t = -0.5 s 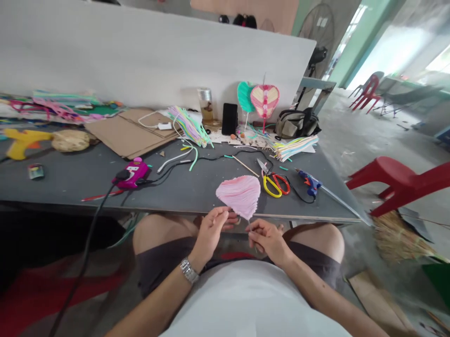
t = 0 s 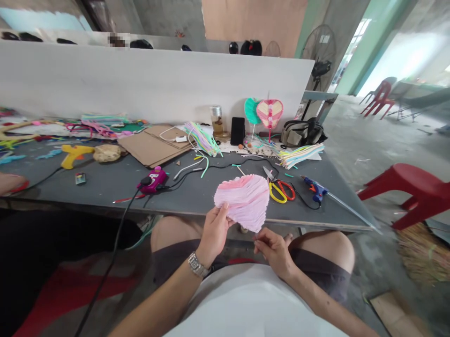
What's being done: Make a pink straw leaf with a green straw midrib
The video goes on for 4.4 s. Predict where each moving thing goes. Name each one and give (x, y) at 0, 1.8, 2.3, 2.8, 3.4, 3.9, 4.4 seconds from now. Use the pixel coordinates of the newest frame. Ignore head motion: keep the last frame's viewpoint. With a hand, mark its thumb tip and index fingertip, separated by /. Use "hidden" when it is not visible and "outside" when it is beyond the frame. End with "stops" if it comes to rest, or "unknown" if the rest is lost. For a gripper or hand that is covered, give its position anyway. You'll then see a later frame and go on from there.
pink straw leaf: (245, 200) (222, 210) (184, 200) (208, 196) (232, 155) (192, 138) (144, 136)
left hand: (229, 201)/(237, 206) (209, 200)/(210, 195) (170, 191)/(171, 187) (198, 184)/(199, 182) (225, 148)/(224, 145) (187, 139)/(188, 134) (132, 138)/(131, 130)
right hand: (253, 242)/(256, 244) (232, 236)/(233, 235) (265, 225)/(261, 227) (285, 200)/(284, 205) (291, 193)/(291, 191) (290, 187)/(291, 188) (244, 178)/(243, 182)

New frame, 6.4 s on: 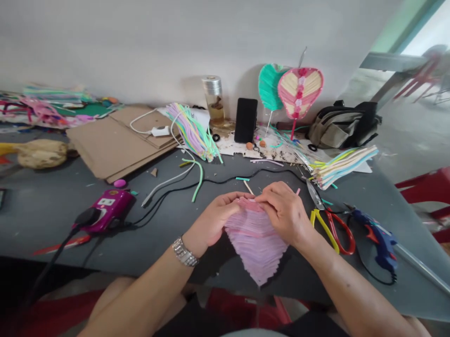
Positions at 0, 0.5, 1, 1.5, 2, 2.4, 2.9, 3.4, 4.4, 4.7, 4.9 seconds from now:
pink straw leaf: (257, 238) (251, 245) (249, 250) (249, 248) (251, 249) (251, 241) (255, 239) (256, 239) (260, 237) (253, 228) (256, 229)
left hand: (249, 209)/(255, 200) (249, 207)/(251, 211) (249, 211)/(250, 217) (249, 210)/(250, 215) (250, 210)/(248, 215) (247, 206)/(244, 207) (245, 201)/(242, 205) (242, 199)/(243, 203) (251, 203)/(246, 213) (245, 197)/(238, 208) (247, 199)/(240, 211)
right hand: (263, 199)/(255, 205) (261, 206)/(256, 212) (267, 211)/(260, 222) (266, 211)/(259, 219) (266, 211)/(258, 213) (267, 195)/(264, 199) (259, 203)/(258, 203) (259, 205)/(258, 201) (264, 199)/(265, 195) (268, 201)/(275, 211) (269, 202)/(273, 210)

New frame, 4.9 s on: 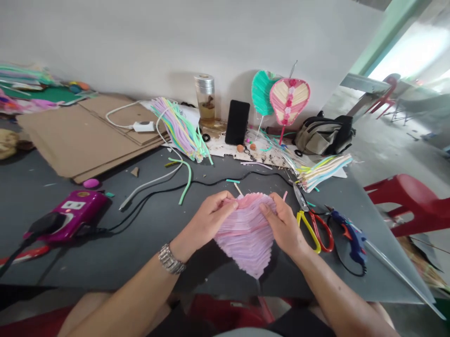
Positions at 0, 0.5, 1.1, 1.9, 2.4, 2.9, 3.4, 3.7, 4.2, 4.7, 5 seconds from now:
pink straw leaf: (247, 231) (247, 233) (251, 246) (249, 255) (246, 253) (236, 244) (237, 249) stops
thin wooden stick: (238, 189) (238, 189) (238, 189) (238, 189) (238, 189) (247, 192) (257, 196) stops
short pale pink straw piece: (256, 206) (256, 206) (256, 206) (256, 206) (260, 198) (264, 190) (269, 182) stops
left hand: (239, 201)/(231, 213) (238, 201)/(229, 213) (250, 214)/(245, 215) (246, 219)/(241, 224) (243, 217)/(241, 219) (221, 214)/(221, 213) (228, 225)/(226, 220) stops
right hand: (260, 204)/(263, 212) (261, 204)/(264, 214) (256, 211)/(254, 209) (258, 222)/(257, 224) (255, 218)/(253, 219) (255, 209)/(247, 206) (240, 214)/(232, 216) stops

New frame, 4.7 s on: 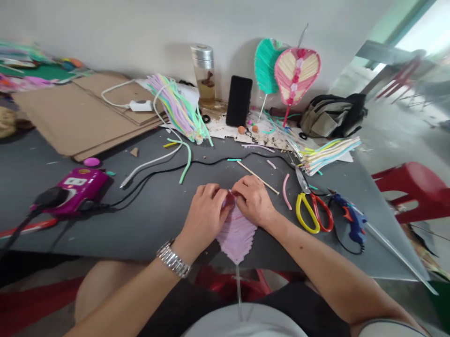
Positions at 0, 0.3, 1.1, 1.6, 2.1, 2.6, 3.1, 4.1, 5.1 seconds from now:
short pale pink straw piece: (271, 165) (271, 165) (271, 165) (271, 165) (271, 165) (270, 163) (228, 192) stops
left hand: (230, 202)/(228, 198) (230, 203)/(229, 199) (230, 203)/(229, 199) (229, 203)/(228, 201) (230, 203)/(229, 200) (214, 194)/(218, 186) (218, 195)/(221, 193) (218, 196)/(226, 200) (217, 196)/(224, 195)
right hand: (241, 195)/(234, 197) (241, 195)/(235, 197) (240, 195)/(233, 198) (239, 195)/(234, 199) (244, 192)/(237, 194) (275, 162)/(278, 168) (236, 190)/(232, 195) (242, 191)/(237, 198) (241, 187)/(231, 188)

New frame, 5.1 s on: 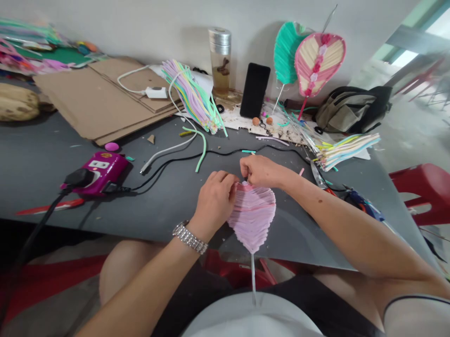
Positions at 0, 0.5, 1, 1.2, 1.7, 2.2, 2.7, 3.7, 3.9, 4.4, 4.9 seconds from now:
pink straw leaf: (252, 214) (253, 215) (251, 215) (253, 217) (256, 231) (267, 250) (279, 262) (267, 252) (268, 243) (289, 266) (300, 268)
blue hot glue gun: (366, 207) (366, 207) (366, 207) (366, 207) (366, 207) (366, 207) (366, 207) (366, 207) (363, 213) (403, 210) (404, 254)
short pale pink straw piece: (245, 183) (245, 184) (243, 183) (244, 185) (246, 194) (255, 194) (264, 201) (273, 176) stops
left hand: (232, 186)/(239, 186) (236, 189)/(243, 190) (237, 188)/(237, 184) (240, 193)/(237, 184) (241, 202)/(239, 197) (265, 212)/(254, 208) (280, 220)/(265, 214) (261, 219)/(247, 213) (267, 217)/(251, 208) (290, 233)/(275, 219) (304, 235)/(287, 222)
right hand: (255, 179)/(245, 179) (253, 182)/(250, 180) (254, 181)/(251, 184) (254, 182)/(250, 184) (259, 195)/(258, 196) (273, 200)/(272, 204) (287, 211)/(286, 219) (391, 215)/(390, 216) (389, 225)/(389, 240) (409, 221)/(399, 222) (413, 296)/(378, 273)

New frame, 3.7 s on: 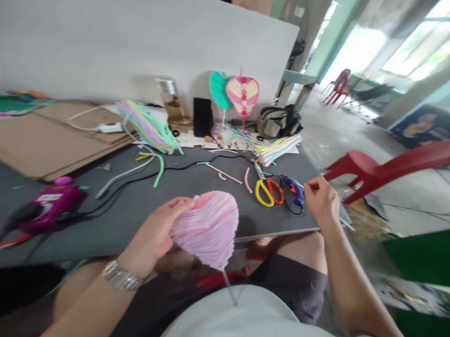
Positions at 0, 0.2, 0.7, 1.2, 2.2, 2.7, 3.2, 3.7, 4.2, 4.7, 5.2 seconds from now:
pink straw leaf: (209, 227) (212, 222) (220, 228) (221, 222) (208, 240) stops
blue hot glue gun: (296, 190) (299, 192) (312, 181) (296, 205) (249, 230) (246, 233) (245, 233) (245, 236) (244, 235) (244, 237) (248, 235)
left hand: (198, 202)/(194, 204) (206, 201)/(198, 200) (212, 203)/(211, 202) (215, 198)/(213, 198) (207, 219)/(210, 219) (206, 220)/(209, 220) (208, 220)/(207, 221) (206, 220)/(205, 220) stops
right hand: (303, 185)/(304, 187) (309, 194)/(312, 205) (308, 185)/(308, 189) (282, 218)/(277, 217) (243, 236)/(245, 237) (246, 239)/(246, 241) (246, 240)/(244, 241) (247, 241)/(245, 243) (246, 241)/(245, 243) (247, 240)/(247, 244) (252, 239)/(251, 241)

